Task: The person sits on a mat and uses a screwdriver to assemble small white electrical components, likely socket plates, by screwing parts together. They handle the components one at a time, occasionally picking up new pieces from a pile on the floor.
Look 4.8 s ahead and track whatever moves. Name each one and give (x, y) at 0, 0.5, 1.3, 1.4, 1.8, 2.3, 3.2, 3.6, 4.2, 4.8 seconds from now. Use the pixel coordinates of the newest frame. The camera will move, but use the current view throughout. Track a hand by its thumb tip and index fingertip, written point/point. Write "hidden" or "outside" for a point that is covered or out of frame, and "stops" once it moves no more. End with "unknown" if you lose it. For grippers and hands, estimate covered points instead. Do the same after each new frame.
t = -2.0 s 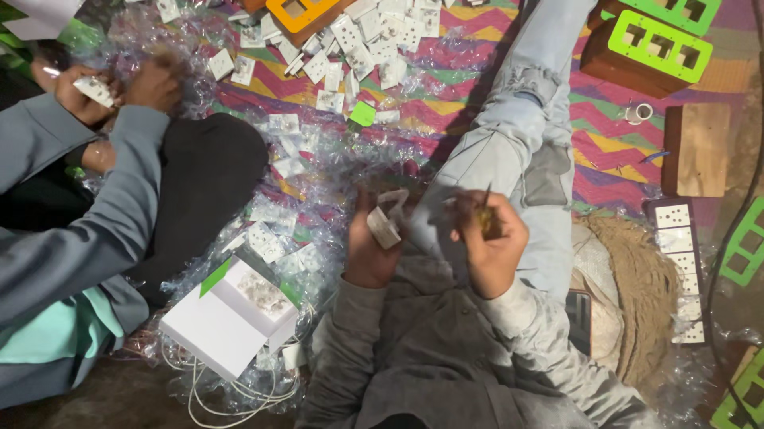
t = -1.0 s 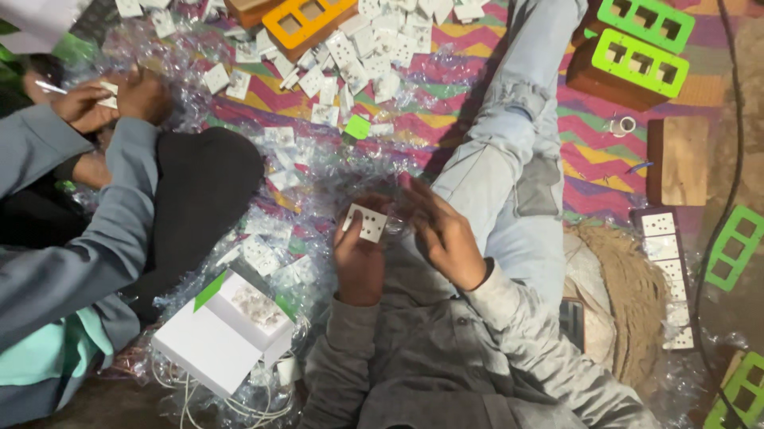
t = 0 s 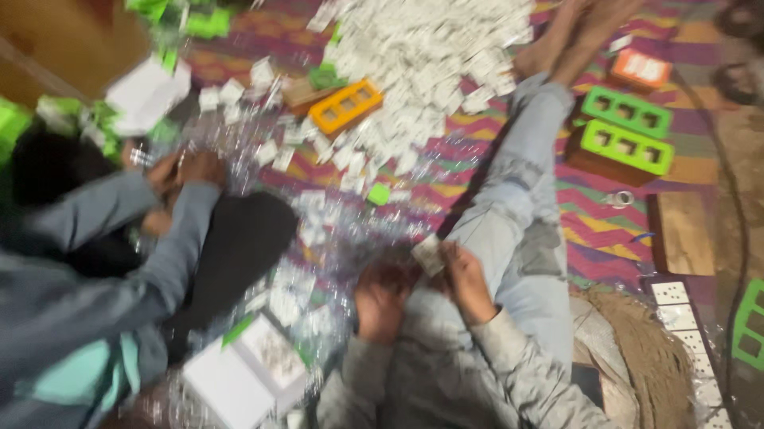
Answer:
yellow-handled screwdriver: hidden (470, 261) (471, 263) (464, 279) (466, 295) (460, 305) (460, 296) (467, 295) (476, 304) (478, 311)
white square socket plate: (430, 254) (444, 266) hidden hidden hidden hidden hidden hidden hidden hidden
small white rectangular switch: (401, 195) (401, 195) (401, 195) (401, 195) (401, 195) (406, 219) (418, 271) (429, 274) (447, 282) (453, 296)
left hand: (382, 271)/(392, 271) (279, 301)/(284, 332) (362, 280)/(354, 286) (377, 267)/(370, 273) (405, 206)/(404, 195) (429, 204)/(431, 186) (424, 273)/(411, 262) (431, 279)/(422, 266) (439, 287)/(437, 273) (441, 300)/(438, 291)
right hand: (447, 246)/(435, 259) (457, 258)/(449, 264) (458, 205)/(436, 213) (454, 236)/(438, 243) (464, 259)/(447, 260) (456, 259)/(437, 261) (450, 292)/(442, 277) (455, 293)/(452, 281) (461, 297)/(460, 288) (465, 304)/(466, 302)

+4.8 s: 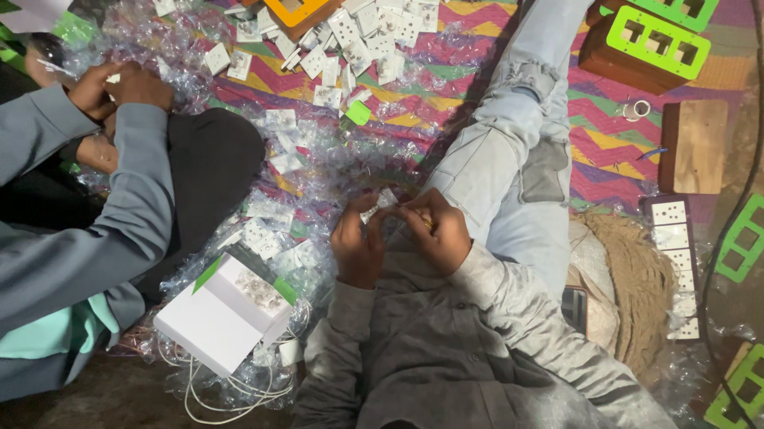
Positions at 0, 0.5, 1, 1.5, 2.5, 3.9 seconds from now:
yellow-handled screwdriver: (421, 218) (422, 224) (422, 230) (423, 236) (421, 212) (393, 210)
small white rectangular switch: (382, 203) (396, 211) (408, 210) (407, 230) (390, 209) (309, 225)
left hand: (377, 208)/(373, 199) (397, 210)/(391, 201) (382, 200)/(404, 210) (400, 216)/(408, 222) (381, 202)/(394, 206) (281, 216)/(318, 208)
right hand: (406, 212)/(408, 209) (419, 208)/(423, 202) (429, 210)/(429, 200) (429, 221)/(429, 214) (403, 205)/(403, 195) (379, 210)/(378, 200)

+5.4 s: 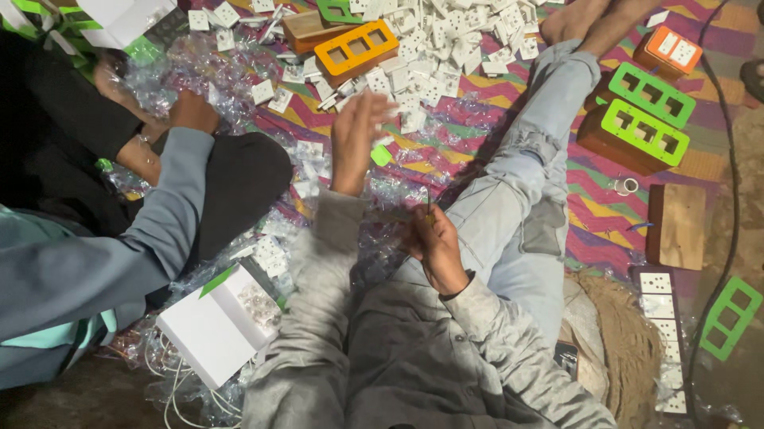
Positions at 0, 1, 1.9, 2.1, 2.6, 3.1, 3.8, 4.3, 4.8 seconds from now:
yellow-handled screwdriver: (430, 214) (426, 199) (415, 226) (412, 232) (417, 239) (424, 237) hidden hidden hidden
white square socket plate: hidden hidden (357, 177) (375, 203) (380, 210) (387, 213) (402, 225) (412, 240) (416, 230)
left hand: (366, 90)/(385, 95) (358, 123)/(355, 110) (343, 161)/(351, 178) (357, 190)/(363, 195) (365, 197)/(371, 207) (369, 201)/(375, 208) (381, 213)/(395, 211) (419, 230)/(425, 224) (397, 219)/(406, 221)
right hand: (421, 214)/(415, 218) (418, 208)/(411, 212) (406, 222)/(404, 220) (398, 233)/(402, 224) (404, 234)/(408, 230) (409, 232)/(415, 224) (426, 214)/(423, 228) (425, 227)/(421, 245) (422, 242)/(438, 263)

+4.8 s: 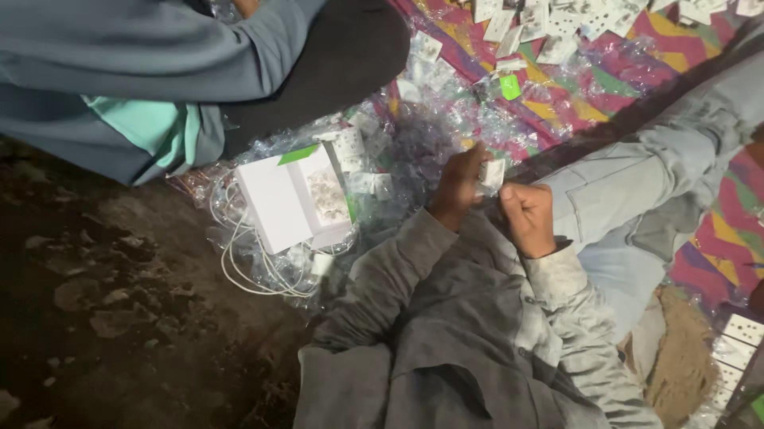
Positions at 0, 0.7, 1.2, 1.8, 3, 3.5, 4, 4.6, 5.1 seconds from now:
yellow-handled screwdriver: hidden (529, 178) (547, 183) (575, 184) hidden (564, 180) (536, 202) (528, 206) (528, 199)
white square socket plate: (492, 175) (490, 154) (496, 182) (495, 187) (496, 201) (493, 190) (497, 175) (493, 178) (497, 185)
left hand: (479, 156)/(485, 162) (497, 143)/(478, 141) (487, 147)/(511, 165) (487, 139)/(515, 174) (510, 167)/(516, 191) (503, 166)/(502, 164) (487, 145)/(510, 157) (490, 140)/(494, 163) (499, 151)/(498, 160)
right hand: (503, 190)/(508, 217) (507, 172)/(521, 169) (524, 179)/(522, 176) (561, 175)/(556, 171) (563, 179)/(555, 173) (548, 157)/(564, 136) (502, 196)/(508, 168) (508, 192)/(511, 177) (508, 187)/(512, 179)

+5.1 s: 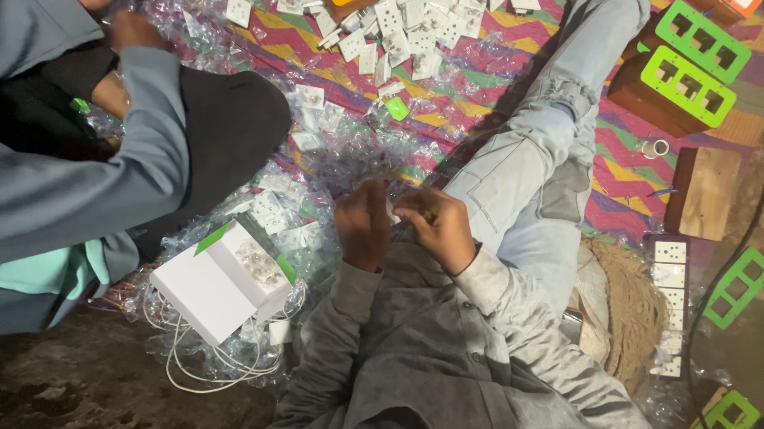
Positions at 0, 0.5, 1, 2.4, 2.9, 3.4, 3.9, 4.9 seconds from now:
yellow-handled screwdriver: (424, 214) (429, 210) (440, 204) (399, 200) (404, 200) (410, 201) (416, 201) (453, 178)
white square socket plate: (392, 212) (393, 208) (402, 204) (395, 200) (400, 198) (386, 198) (389, 213) (374, 213)
left hand: (378, 185)/(385, 190) (380, 183)/(393, 196) (387, 189)/(410, 186) (384, 184)/(399, 181) (379, 181)/(399, 184) (382, 197)/(394, 191) (362, 190)/(393, 197) (354, 189)/(365, 215)
right hand: (403, 210)/(404, 202) (407, 204)/(406, 205) (413, 200)/(415, 202) (390, 210)/(401, 200) (447, 233)/(458, 225) (352, 212)/(348, 201) (387, 216)/(389, 203) (422, 167)/(438, 163)

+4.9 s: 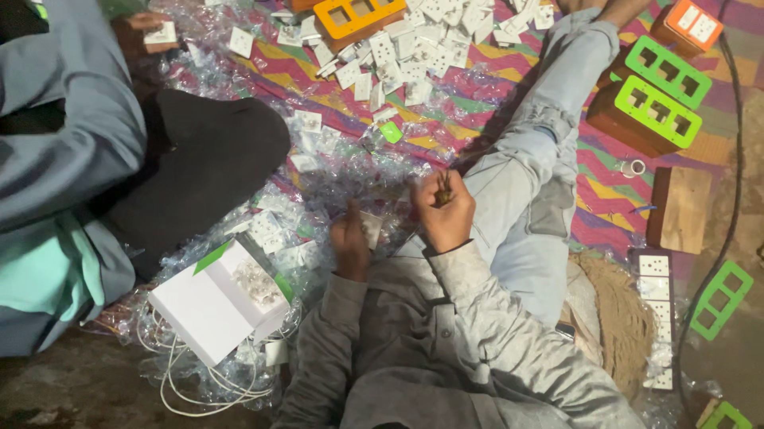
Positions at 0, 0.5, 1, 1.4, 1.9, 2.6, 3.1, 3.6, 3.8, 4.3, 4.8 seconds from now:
white square socket plate: (369, 228) (379, 172) (368, 76) hidden hidden hidden hidden hidden hidden hidden hidden
bunch of clear plastic wrappers: (364, 185) (364, 185) (364, 185) (364, 185) (379, 205) hidden hidden (212, 59) (214, 64) hidden hidden
left hand: (351, 205)/(361, 230) (358, 140)/(378, 151) (394, 76)/(388, 81) (399, 220)/(392, 196) (367, 219)/(355, 183) (449, 200)/(463, 179) unknown
right hand: (415, 182)/(428, 178) (436, 177)/(440, 175) (435, 186)/(435, 182) stops

